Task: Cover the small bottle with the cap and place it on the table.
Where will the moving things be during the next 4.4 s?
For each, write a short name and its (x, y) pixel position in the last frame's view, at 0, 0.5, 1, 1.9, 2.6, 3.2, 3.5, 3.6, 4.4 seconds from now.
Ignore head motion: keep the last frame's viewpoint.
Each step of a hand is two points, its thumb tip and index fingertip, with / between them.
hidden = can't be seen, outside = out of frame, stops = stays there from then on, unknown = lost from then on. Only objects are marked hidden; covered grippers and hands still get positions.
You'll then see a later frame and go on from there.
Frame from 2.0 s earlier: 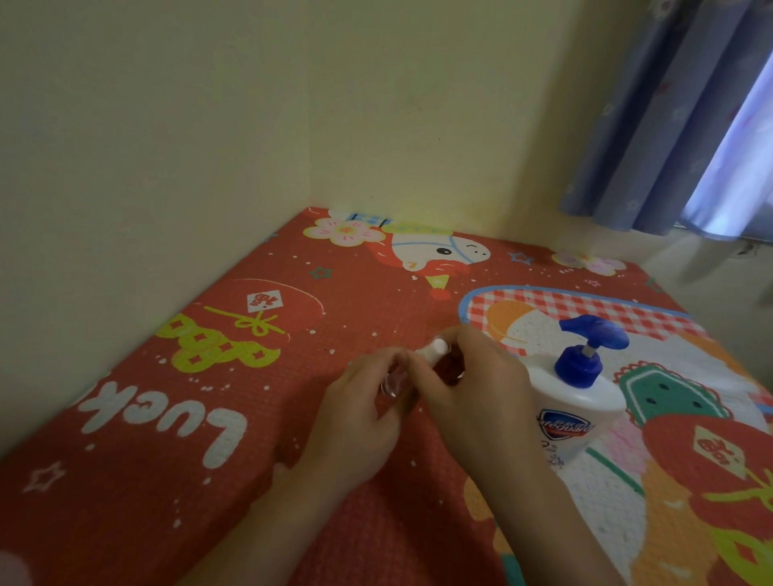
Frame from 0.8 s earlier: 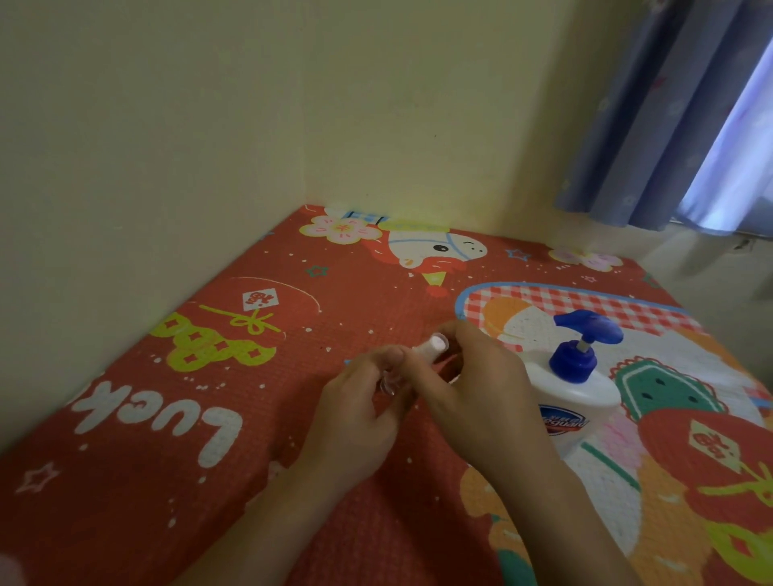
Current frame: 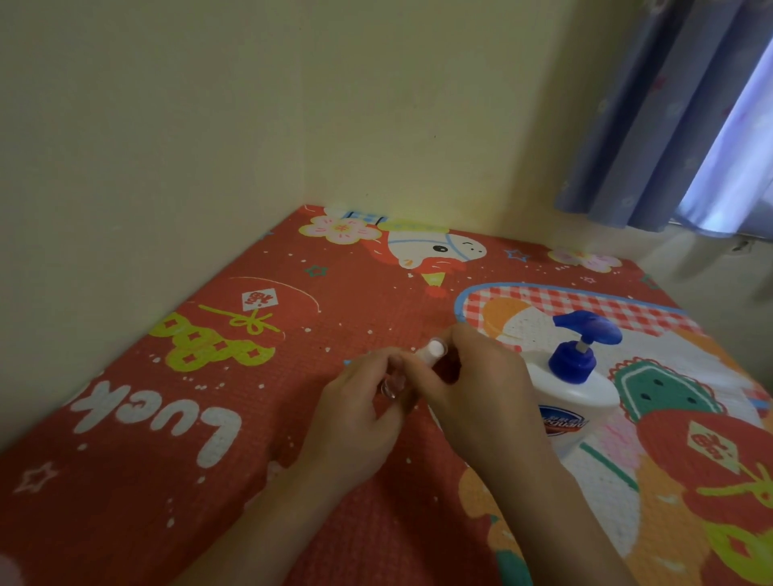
small clear spray bottle with white cap: (406, 369) (403, 366) (407, 369) (406, 366) (403, 359) (402, 357) (399, 347) (399, 340) (375, 357)
left hand: (413, 382)/(415, 365) (415, 377)/(408, 353) (415, 385)/(417, 365) (415, 381)/(408, 349) (417, 377)/(404, 349) (409, 375)/(399, 353) (408, 368)/(399, 335) (400, 368)/(383, 326) (337, 338)/(350, 337)
right hand: (403, 351)/(428, 362) (407, 364)/(409, 308) (411, 350)/(424, 355) (416, 356)/(415, 338) (411, 358)/(408, 325) (409, 351)/(410, 331) (400, 343)/(398, 341) (399, 328)/(398, 334) (370, 342)/(372, 357)

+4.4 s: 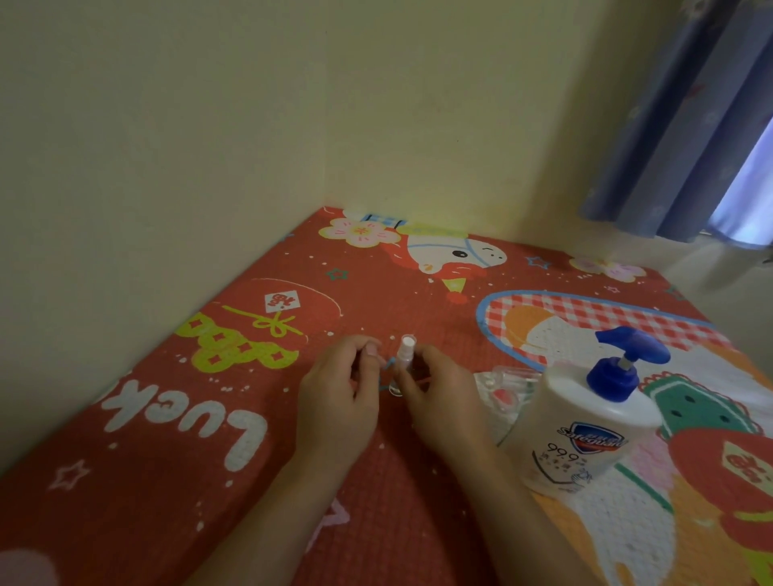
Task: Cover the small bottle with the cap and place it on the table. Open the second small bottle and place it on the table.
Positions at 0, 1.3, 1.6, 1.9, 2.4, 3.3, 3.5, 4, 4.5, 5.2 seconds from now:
larger clear travel bottle: (505, 383) hidden (508, 379) (490, 372) (482, 374) (461, 380) (459, 387) (507, 418) (547, 428) (537, 420)
white spray cap with dip tube: (535, 387) hidden (524, 367) (497, 363) (472, 353) (458, 346) (452, 349) (500, 365) (543, 382) (596, 392)
left hand: (367, 346)/(380, 345) (405, 367)/(414, 370) (409, 369)/(418, 371) (408, 369)/(418, 371) (418, 372)/(424, 377) (448, 386)/(460, 371) (461, 391)/(473, 374) (503, 415)/(502, 375) (542, 437)/(543, 395) (544, 423)/(557, 385)
right hand: (398, 350)/(399, 365) (467, 401)/(482, 360) (462, 403)/(472, 366) (449, 401)/(453, 371) (433, 411)/(432, 388) (447, 419)/(429, 405) (457, 425)/(453, 406) (570, 436)/(578, 418) (609, 416)/(665, 392) (578, 405)/(586, 379)

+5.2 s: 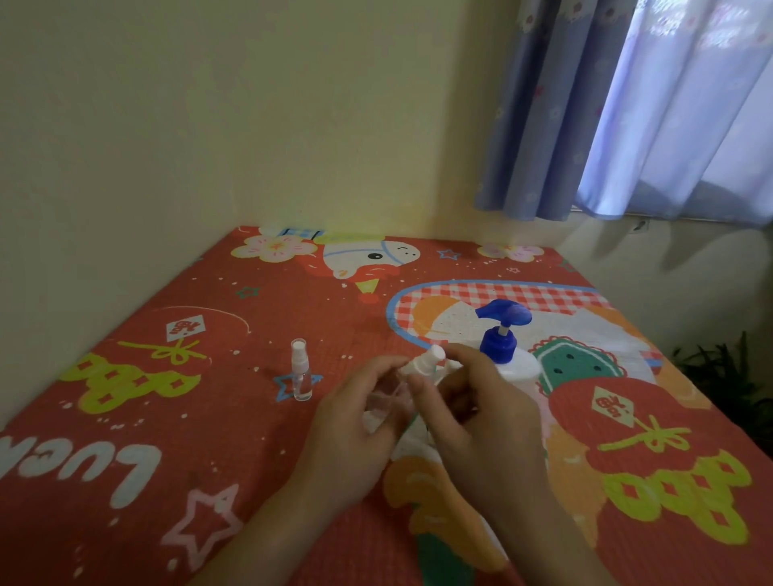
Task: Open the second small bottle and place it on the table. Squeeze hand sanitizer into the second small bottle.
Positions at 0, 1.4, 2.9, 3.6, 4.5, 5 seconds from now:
larger clear travel bottle: (389, 396) (344, 377) (342, 380) (297, 363) (335, 362) (380, 347)
white spray cap with dip tube: (426, 362) (379, 364) (396, 358) (369, 383) hidden hidden
left hand: (411, 399)/(415, 363) (348, 388)/(354, 347) (345, 395)/(353, 354) (320, 364)/(301, 331) (349, 365)/(344, 325) (399, 350)/(395, 318)
right hand: (415, 376)/(428, 353) (366, 370)/(357, 359) (380, 366)/(372, 351) (360, 375)/(368, 370) (358, 387)/(365, 373) (435, 352)/(422, 355)

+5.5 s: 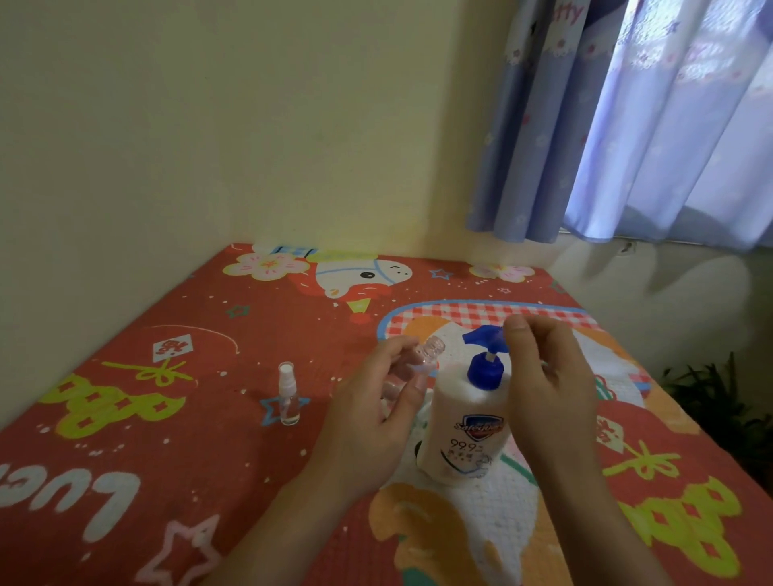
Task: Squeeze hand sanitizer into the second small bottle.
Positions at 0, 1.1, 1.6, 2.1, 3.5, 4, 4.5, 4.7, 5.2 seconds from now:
larger clear travel bottle: (411, 367) (429, 362) (427, 369) (431, 364) (432, 363) (427, 366) (425, 370) (429, 365) (430, 366)
left hand: (422, 373)/(418, 339) (446, 370)/(447, 330) (447, 378)/(452, 337) (447, 380)/(448, 330) (450, 372)/(451, 332) (451, 374)/(449, 338) (441, 379)/(443, 343) (447, 374)/(448, 340) (447, 374)/(447, 338)
right hand: (516, 316)/(499, 329) (479, 319)/(460, 337) (481, 326)/(467, 346) (487, 311)/(462, 339) (487, 311)/(460, 347) (489, 319)/(466, 361) (483, 328)/(465, 372) (487, 320)/(462, 355) (487, 316)/(459, 347)

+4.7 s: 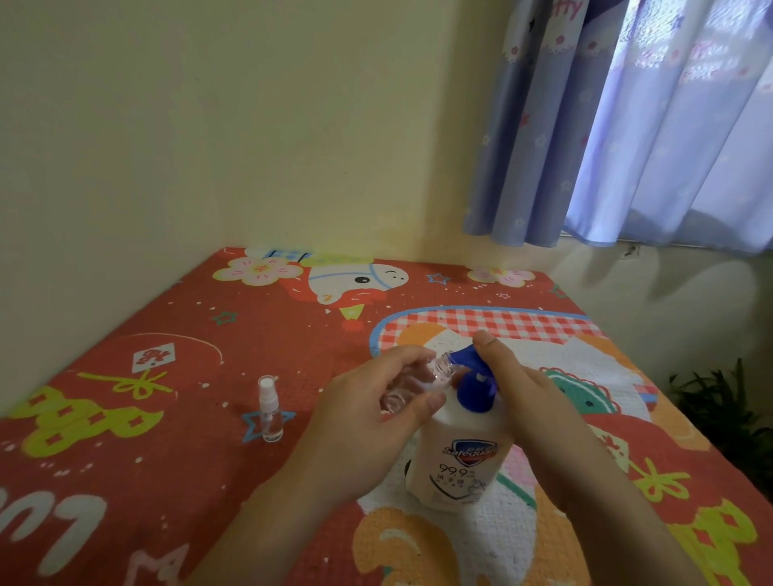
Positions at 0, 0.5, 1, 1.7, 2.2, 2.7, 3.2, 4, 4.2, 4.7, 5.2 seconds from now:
right hand: (479, 333)/(451, 372) (479, 329)/(448, 363) (473, 343)/(449, 388) (483, 331)/(459, 386) (478, 342)/(456, 384) (483, 337)/(460, 387) (481, 329)/(451, 387) (476, 346)/(456, 383) (478, 334)/(453, 384) (480, 329)/(450, 382) (480, 341)/(458, 377)

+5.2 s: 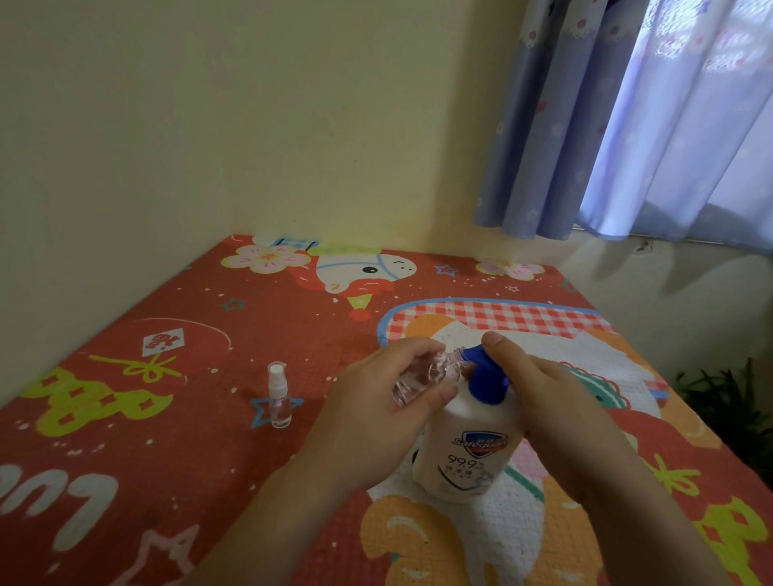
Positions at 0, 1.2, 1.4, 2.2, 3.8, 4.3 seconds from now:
right hand: (494, 331)/(471, 367) (491, 323)/(454, 352) (488, 331)/(453, 367) (490, 327)/(455, 368) unknown

